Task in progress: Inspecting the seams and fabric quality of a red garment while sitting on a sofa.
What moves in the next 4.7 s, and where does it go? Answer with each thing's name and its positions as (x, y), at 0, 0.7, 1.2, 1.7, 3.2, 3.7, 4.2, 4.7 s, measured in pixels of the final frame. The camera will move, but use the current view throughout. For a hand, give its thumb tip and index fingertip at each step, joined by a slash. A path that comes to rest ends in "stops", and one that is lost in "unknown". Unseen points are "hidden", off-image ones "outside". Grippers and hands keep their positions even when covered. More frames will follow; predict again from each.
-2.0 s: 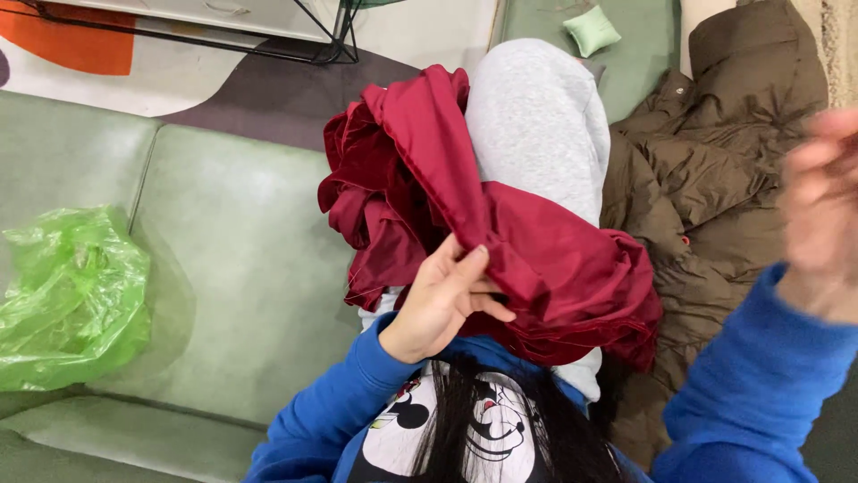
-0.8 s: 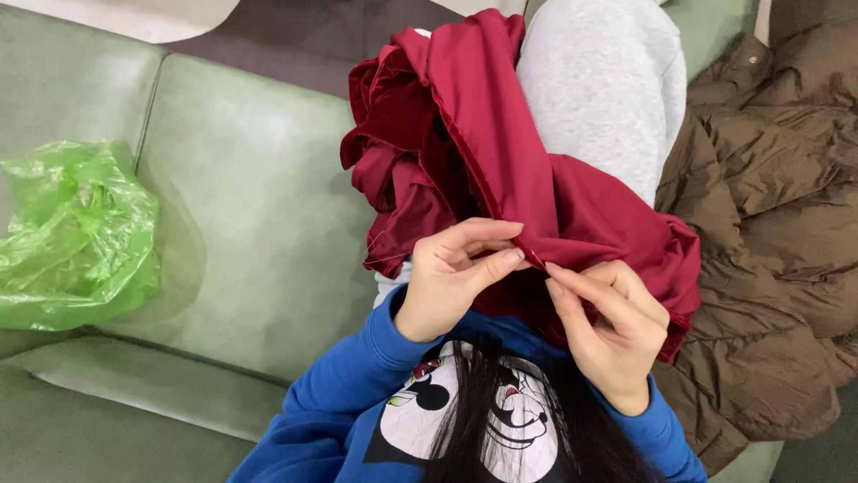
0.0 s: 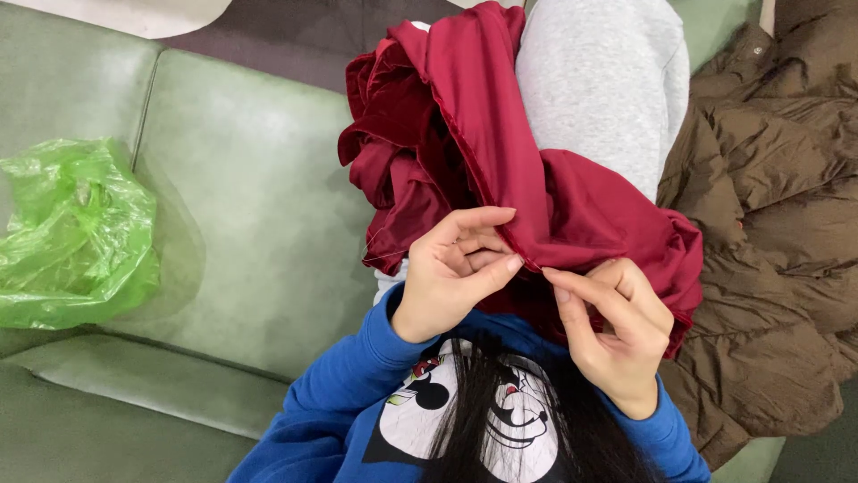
right hand: (560, 280)/(554, 269) (550, 278)/(547, 265) (550, 278)/(548, 265) (553, 270)/(546, 268) (545, 278)/(541, 272) (533, 280)/(531, 275) (544, 281)/(539, 278) (552, 274)/(541, 273)

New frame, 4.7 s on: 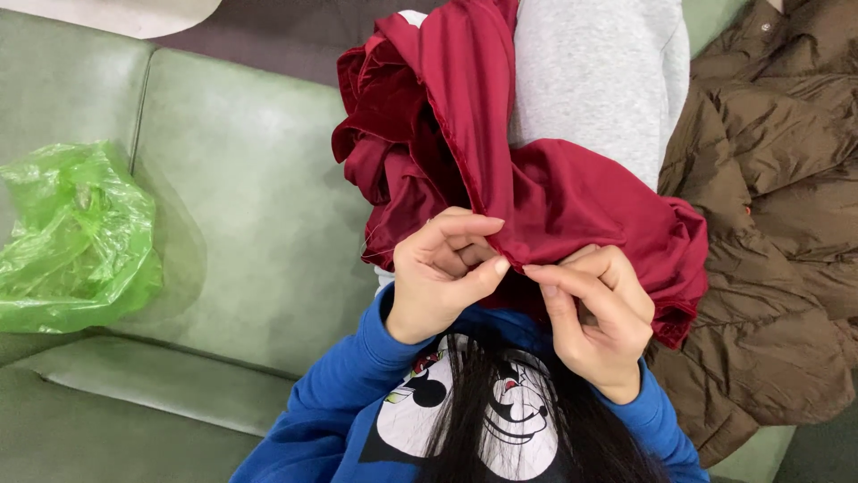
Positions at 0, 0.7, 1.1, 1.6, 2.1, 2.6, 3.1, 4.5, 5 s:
left hand: (506, 263)/(495, 222) (507, 261)/(493, 222) (511, 266)/(503, 215) (497, 250)/(490, 209) (503, 255)/(490, 208) (503, 256)/(487, 215) (505, 260)/(488, 218) (514, 266)/(501, 219) (511, 258)/(502, 205)
right hand: (547, 270)/(535, 269) (530, 271)/(528, 269) (534, 264)/(532, 265) (539, 266)/(536, 263) (536, 270)/(532, 265) (531, 272)/(530, 266) (540, 264)/(532, 263) (529, 260)/(531, 266) (526, 251)/(530, 259)

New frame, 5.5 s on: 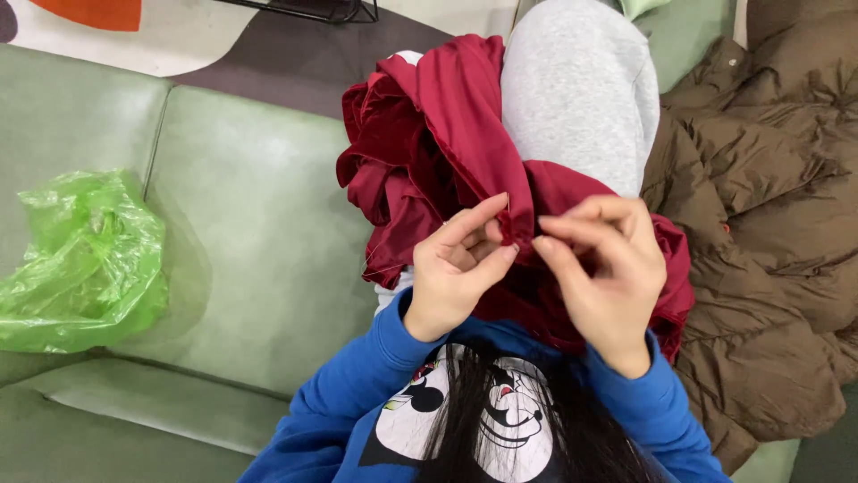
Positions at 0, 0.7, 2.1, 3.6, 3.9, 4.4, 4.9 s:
red garment: (491, 174) (479, 170) (506, 189) (612, 204) (562, 204) (509, 195) (501, 189)
left hand: (516, 251)/(499, 199) (505, 258)/(460, 180) (524, 275)/(497, 203) (605, 3)/(542, 98) (491, 89)/(469, 136) (508, 250)/(518, 229) (506, 265)/(508, 236)
right hand: (537, 233)/(544, 218) (512, 210)/(522, 211) outside/(847, 118) (804, 314)/(795, 313) (655, 338)/(664, 340) (584, 345)/(585, 349) (533, 275)/(534, 264)

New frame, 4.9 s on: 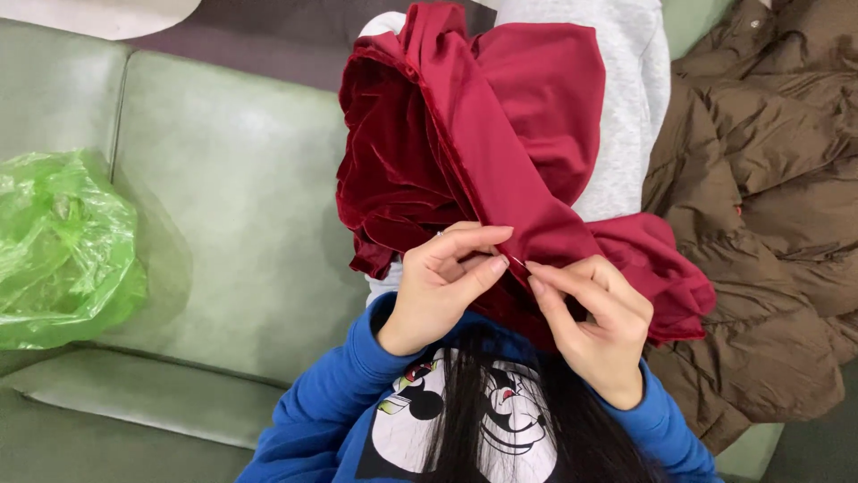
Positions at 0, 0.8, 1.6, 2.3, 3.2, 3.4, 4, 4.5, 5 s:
left hand: (501, 262)/(504, 230) (505, 266)/(500, 231) (505, 267)/(500, 225) (507, 271)/(495, 224) (498, 266)/(491, 226) stops

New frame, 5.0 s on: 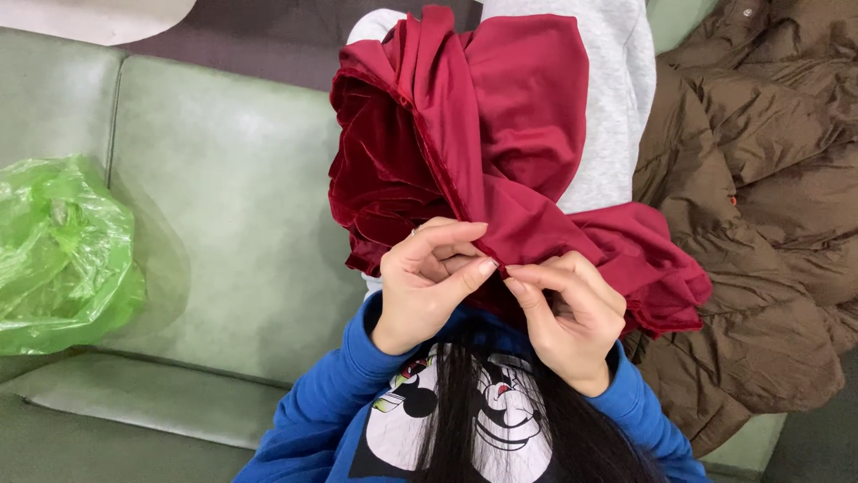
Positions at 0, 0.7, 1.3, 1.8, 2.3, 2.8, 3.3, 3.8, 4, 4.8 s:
left hand: (491, 265)/(479, 225) (491, 267)/(477, 219) (486, 264)/(473, 226) (485, 265)/(473, 228) (488, 265)/(476, 234) (490, 271)/(481, 230) (476, 257)/(466, 225) stops

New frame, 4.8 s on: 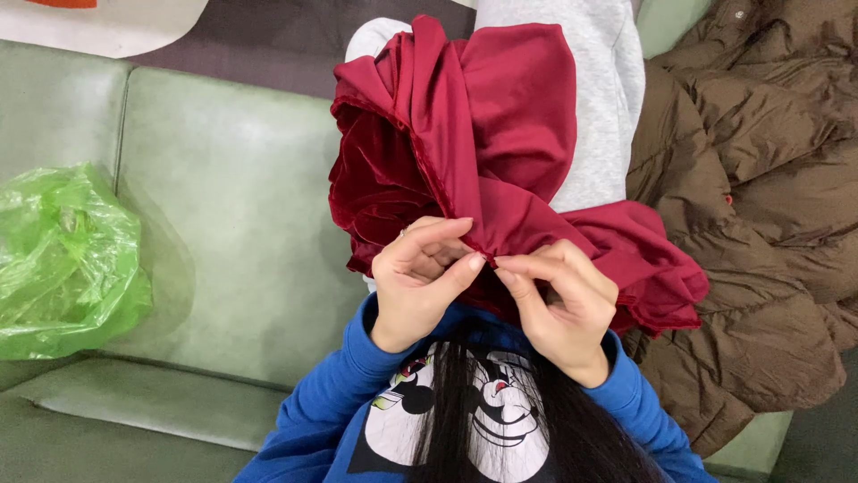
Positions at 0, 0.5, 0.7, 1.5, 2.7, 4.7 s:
red garment: (480, 177) (480, 177) (480, 177) (482, 178) (468, 192) (492, 205)
left hand: (477, 259)/(463, 221) (478, 259)/(462, 220) (480, 260)/(465, 221) (488, 256)/(483, 218) (511, 269)/(520, 248) (501, 228)/(513, 207)
right hand: (500, 261)/(503, 260) (504, 263)/(504, 261) (499, 262)/(501, 260) (498, 252)/(510, 257) (518, 267)/(524, 259) unknown

